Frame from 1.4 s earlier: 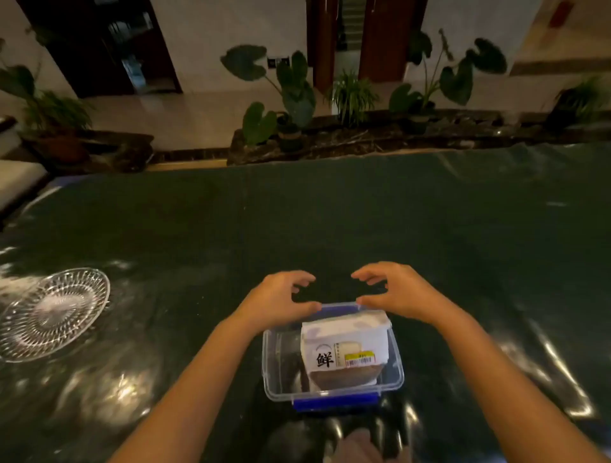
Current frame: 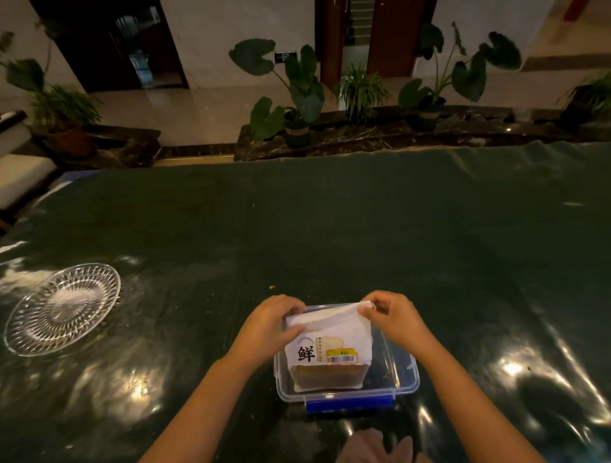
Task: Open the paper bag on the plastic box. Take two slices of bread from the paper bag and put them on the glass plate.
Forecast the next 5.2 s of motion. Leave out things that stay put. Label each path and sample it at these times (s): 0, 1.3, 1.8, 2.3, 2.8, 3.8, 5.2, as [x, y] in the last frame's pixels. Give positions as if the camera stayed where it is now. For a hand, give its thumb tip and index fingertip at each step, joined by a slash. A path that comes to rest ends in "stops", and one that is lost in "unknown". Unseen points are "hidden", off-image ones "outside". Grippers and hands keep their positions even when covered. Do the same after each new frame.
white paper bread bag: [329, 347] [329, 344] [332, 343] [334, 331] [335, 334] [330, 354] [336, 348]
left hand: [307, 327]/[310, 309] [306, 307]/[306, 291] [315, 337]/[322, 327] [309, 398]/[320, 377] [319, 345]/[320, 334] [298, 336]/[301, 339] [293, 336]/[295, 341]
right hand: [359, 308]/[357, 307] [344, 297]/[341, 299] [342, 293]/[341, 297] [352, 271]/[351, 256] [350, 341]/[345, 309] [308, 335]/[302, 321] [338, 341]/[339, 334]

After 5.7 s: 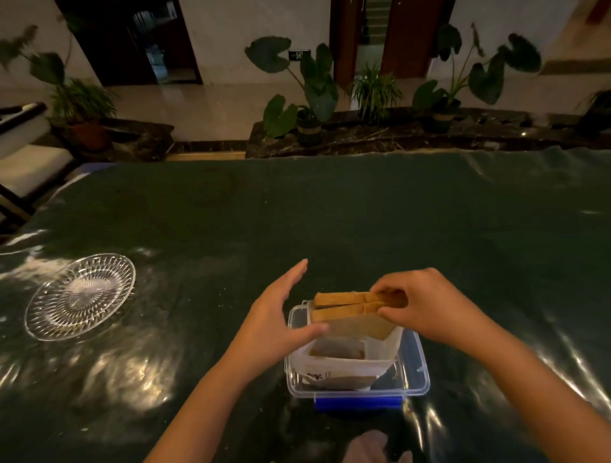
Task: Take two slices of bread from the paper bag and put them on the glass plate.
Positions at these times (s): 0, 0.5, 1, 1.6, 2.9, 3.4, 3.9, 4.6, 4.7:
two slices of bread: [353, 313] [384, 269] [228, 256] outside [53, 260] [75, 259] [77, 260] [80, 273] [82, 273]
left hand: [334, 327]/[313, 256] [346, 278]/[352, 254] [224, 264]/[216, 242] outside [55, 272]/[58, 257] [75, 267]/[81, 255] [74, 270]/[80, 260] [68, 283]/[73, 269] [70, 283]/[76, 273]
right hand: [375, 309]/[365, 299] [383, 260]/[374, 235] [278, 248]/[271, 222] [54, 309]/[54, 284] [94, 268]/[107, 252] [109, 265]/[123, 255] [107, 264]/[115, 258] [102, 283]/[112, 274] [103, 282]/[114, 273]

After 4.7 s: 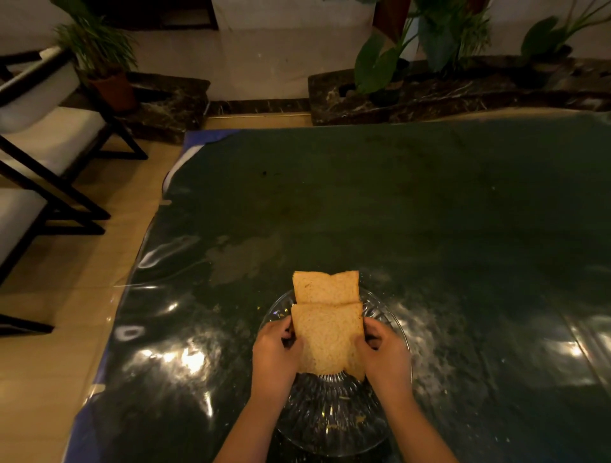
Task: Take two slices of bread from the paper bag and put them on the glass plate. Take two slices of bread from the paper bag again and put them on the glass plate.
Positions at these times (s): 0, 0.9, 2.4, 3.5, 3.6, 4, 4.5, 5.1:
left hand: [302, 339]/[304, 321] [337, 299]/[322, 271] outside outside outside outside outside outside
right hand: [355, 335]/[358, 317] [393, 311]/[398, 290] unknown

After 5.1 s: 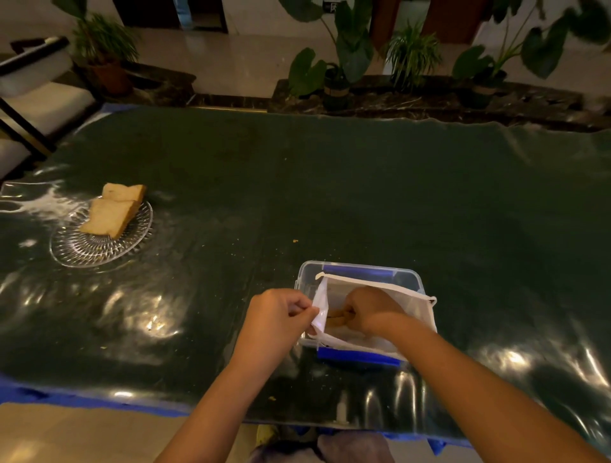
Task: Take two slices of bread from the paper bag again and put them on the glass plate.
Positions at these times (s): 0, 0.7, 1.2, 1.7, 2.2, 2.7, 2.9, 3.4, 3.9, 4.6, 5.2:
white paper bread bag: [365, 313] [352, 295] [346, 293] [339, 283] [339, 283] [339, 283] [339, 283] [339, 283] hidden hidden hidden
two slices of bread: [337, 318] [348, 282] [366, 246] [389, 208] [373, 182] [221, 201] [140, 228] [17, 241] [49, 227] [91, 231] [102, 233]
left hand: [319, 307]/[323, 312] [323, 277]/[327, 283] [324, 244]/[321, 234] [367, 201]/[378, 180] [352, 172]/[354, 148] [185, 189]/[182, 173] [89, 223]/[96, 203] outside [20, 228]/[7, 203] [69, 221]/[79, 214] [77, 222]/[84, 216]
right hand: [342, 316]/[346, 314] [360, 277]/[361, 279] [378, 234]/[369, 229] [402, 187]/[391, 171] [395, 174]/[399, 143] [249, 178]/[248, 156] [164, 203]/[164, 183] [47, 224]/[43, 207] [72, 217]/[80, 206] [108, 223]/[105, 216] [117, 224]/[122, 222]

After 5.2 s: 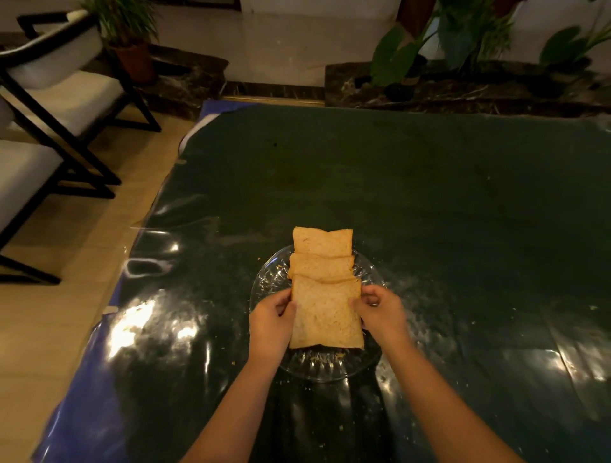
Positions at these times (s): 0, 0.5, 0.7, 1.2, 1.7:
two slices of bread: [327, 312] [324, 321] [326, 328] stops
left hand: [294, 300]/[296, 287] [288, 308]/[289, 300] [290, 325]/[292, 316] [288, 328]/[289, 321] [292, 326]/[296, 307]
right hand: [350, 298]/[352, 293] [351, 305]/[355, 302] [350, 320]/[354, 316] [352, 324]/[354, 319] [350, 317]/[352, 301]

